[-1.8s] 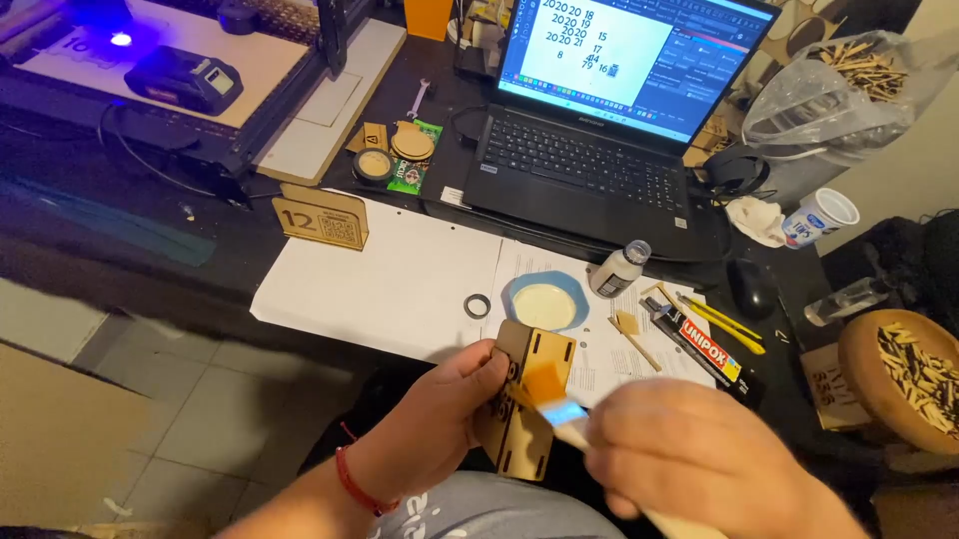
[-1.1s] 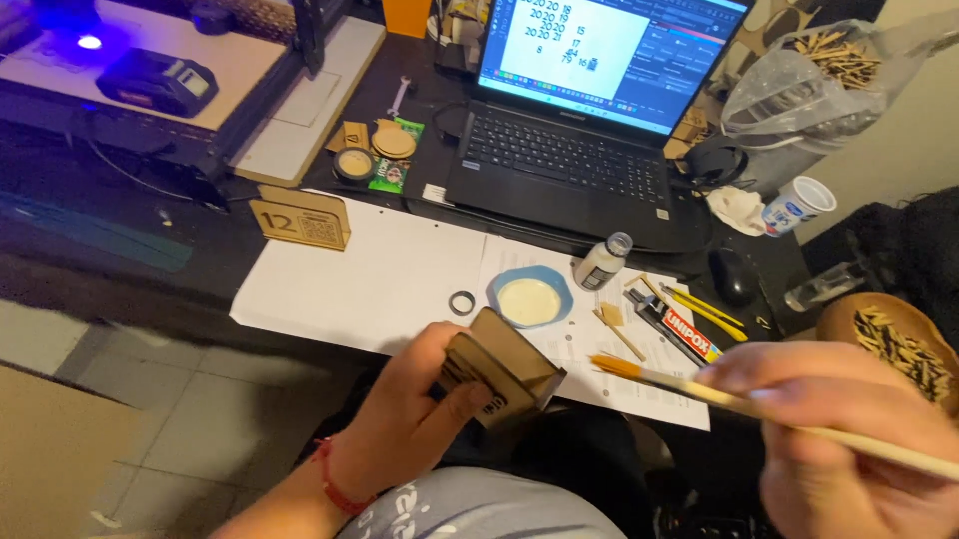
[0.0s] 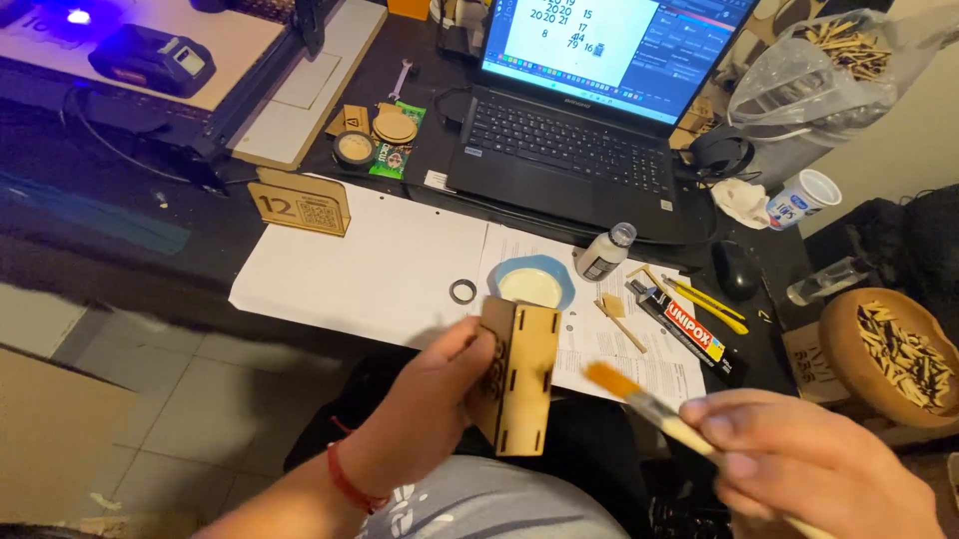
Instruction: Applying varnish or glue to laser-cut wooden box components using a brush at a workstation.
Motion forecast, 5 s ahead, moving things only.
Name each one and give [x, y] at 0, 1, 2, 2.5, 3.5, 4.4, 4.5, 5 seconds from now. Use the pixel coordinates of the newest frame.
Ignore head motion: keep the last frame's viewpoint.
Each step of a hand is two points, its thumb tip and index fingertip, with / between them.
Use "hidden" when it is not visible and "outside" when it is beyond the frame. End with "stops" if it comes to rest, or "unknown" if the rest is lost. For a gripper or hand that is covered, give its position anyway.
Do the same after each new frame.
flat wooden-handled paintbrush with orange bristles: [697, 439] [632, 421] [602, 428] [565, 464] [688, 323] [635, 325] [671, 281] [570, 414]
laser-cut wooden holder numbered 13: [517, 377] [521, 365] [520, 361] [514, 352] [508, 373] [500, 392] [503, 391] [498, 369]
left hand: [497, 337]/[517, 352] [496, 330]/[510, 350] [495, 350]/[521, 343] [481, 375]/[503, 335] [482, 330]/[519, 327] [501, 372]/[519, 387] [506, 381]/[536, 382] [463, 327]/[504, 313]
right hand: [730, 499]/[720, 463] [646, 451]/[626, 442] [604, 452]/[598, 445] [578, 497]/[553, 479] [674, 336]/[669, 319] [647, 324]/[638, 322] [677, 278]/[673, 275] [586, 464]/[565, 421]

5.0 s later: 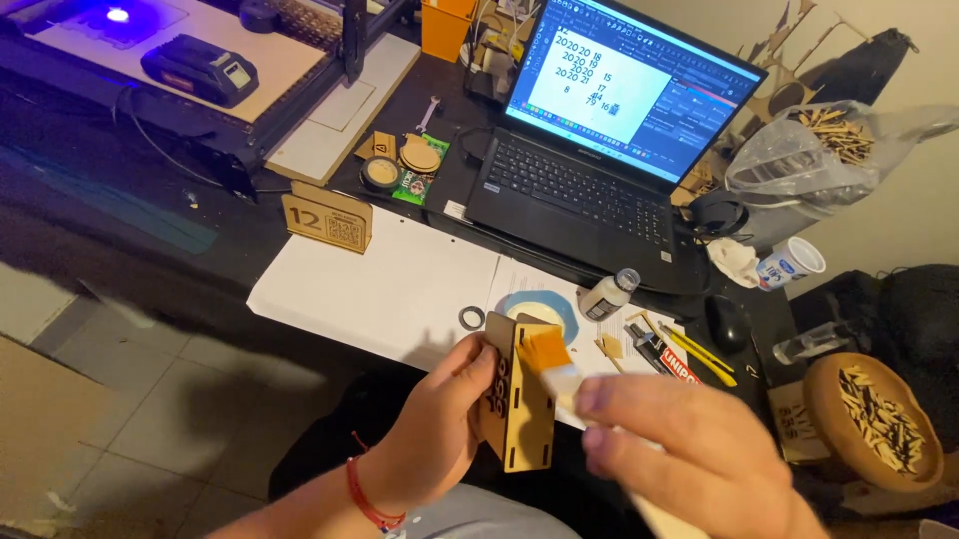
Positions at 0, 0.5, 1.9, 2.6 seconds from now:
flat wooden-handled paintbrush with orange bristles: [602, 434] [632, 422] [662, 519] [721, 456]
laser-cut wooden holder numbered 13: [517, 392] [514, 399] [497, 371] [509, 384]
left hand: [488, 350]/[525, 340] [486, 359]/[520, 347] [474, 379]/[477, 355] [494, 400]/[471, 399]
right hand: [617, 481]/[596, 441] [625, 469]/[608, 422] outside/[663, 524] [725, 496]/[701, 461]

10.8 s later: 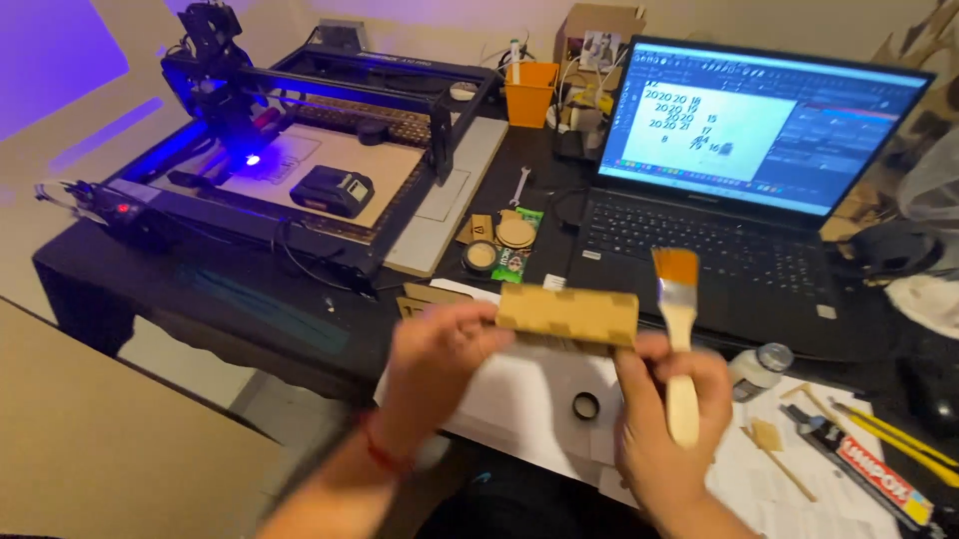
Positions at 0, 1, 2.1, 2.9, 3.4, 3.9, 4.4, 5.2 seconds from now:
flat wooden-handled paintbrush with orange bristles: [680, 341] [684, 325] [746, 422] [844, 517] outside outside outside outside
laser-cut wooden holder numbered 13: [566, 317] [481, 276] [472, 285] stops
laser-cut wooden holder numbered 12: [427, 304] [427, 304] [465, 335] [699, 445] [693, 493] [640, 494] [640, 488] [612, 485]
left hand: [506, 336]/[504, 323] [448, 260]/[449, 259] [430, 319]/[435, 334] [676, 538]/[679, 416] outside/[673, 444] outside/[641, 448] outside/[659, 440] [590, 438]/[604, 436]
right hand: [631, 359]/[666, 377] [630, 354]/[670, 349] [685, 470]/[725, 468] [734, 529]/outside outside outside outside outside

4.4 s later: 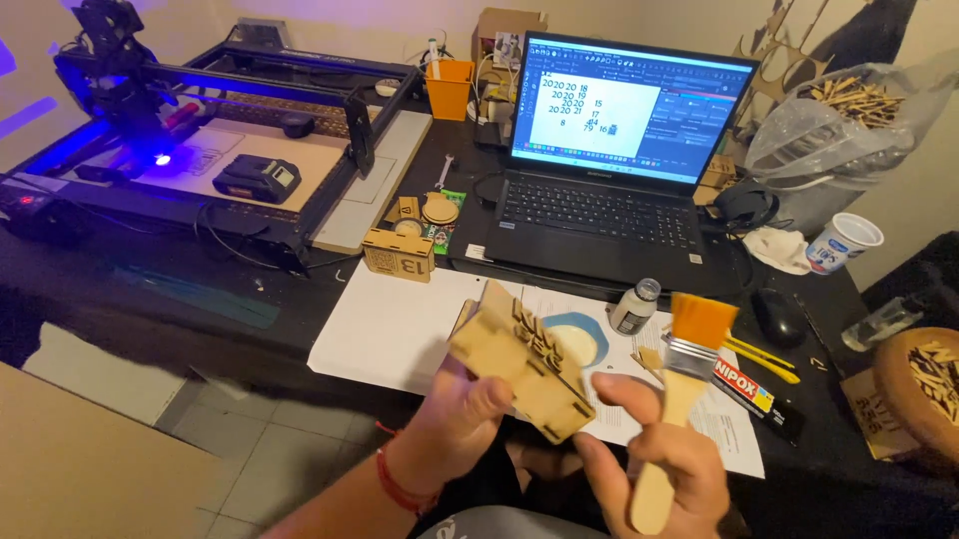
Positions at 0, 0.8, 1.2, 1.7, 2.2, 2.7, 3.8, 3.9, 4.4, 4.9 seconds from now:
flat wooden-handled paintbrush with orange bristles: [676, 407] [590, 414] [618, 451] [608, 326] [590, 314] [657, 316] [669, 391] [661, 377] [641, 366] [636, 387]
laser-cut wooden holder numbered 12: [520, 362] [509, 380] [511, 389] [465, 381] [464, 377] [493, 383] [495, 391] [496, 388] [501, 386] [504, 386]
left hand: [506, 385]/[532, 322] [483, 332]/[498, 337] [486, 337]/[503, 355] [446, 342]/[451, 346] [445, 350]/[451, 345] [467, 381]/[483, 366] [475, 367]/[481, 353] [478, 365]/[489, 357] stops
right hand: [589, 445]/[637, 460] [583, 449]/[566, 402] [611, 461]/[572, 429] [606, 320]/[608, 327] [589, 303]/[592, 317] [676, 303]/[666, 312] [690, 392]/[685, 380] [674, 368]/[669, 364] [659, 356]/[649, 357] [654, 379]/[646, 381]

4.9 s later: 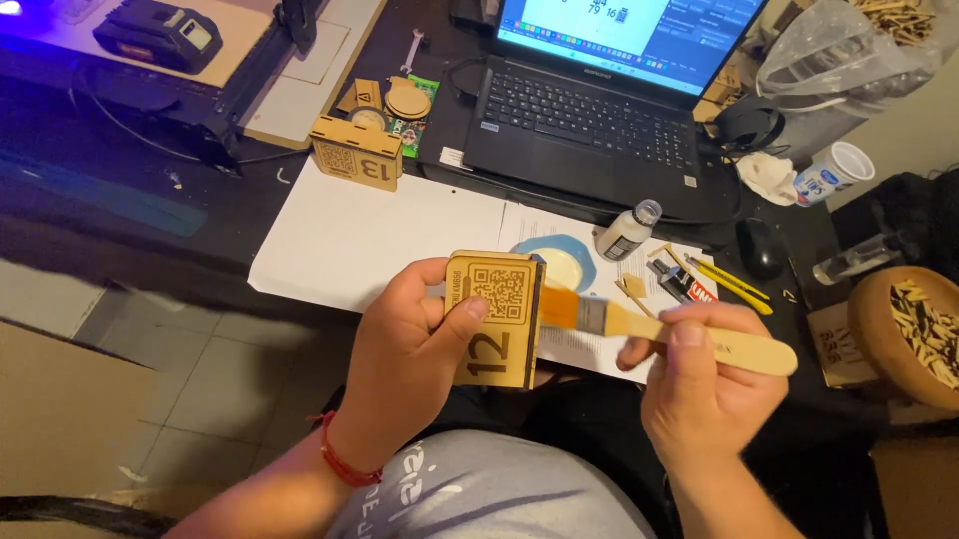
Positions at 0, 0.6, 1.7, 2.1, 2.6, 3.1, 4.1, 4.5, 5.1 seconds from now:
flat wooden-handled paintbrush with orange bristles: [659, 331] [670, 360] [663, 404] [682, 405] [667, 355] [697, 318] [668, 348] [721, 293] [705, 319]
laser-cut wooden holder numbered 12: [493, 320] [496, 322] [491, 317] [498, 331] [519, 355] [519, 361] [515, 347] [516, 370] [518, 386]
left hand: [478, 299]/[475, 280] [480, 301]/[478, 279] [475, 296]/[475, 281] [471, 298]/[495, 298] [496, 313]/[526, 309] [498, 318]/[535, 315] [486, 300]/[517, 298] [496, 314]/[534, 314] [503, 328]/[538, 328]
right hand: [686, 324]/[668, 323] [694, 355]/[681, 351] [681, 402]/[670, 395] [729, 414]/[693, 394] [674, 374]/[655, 359] [713, 330]/[690, 323] [695, 350]/[666, 350] [750, 294]/[719, 281] [726, 354]/[701, 345]

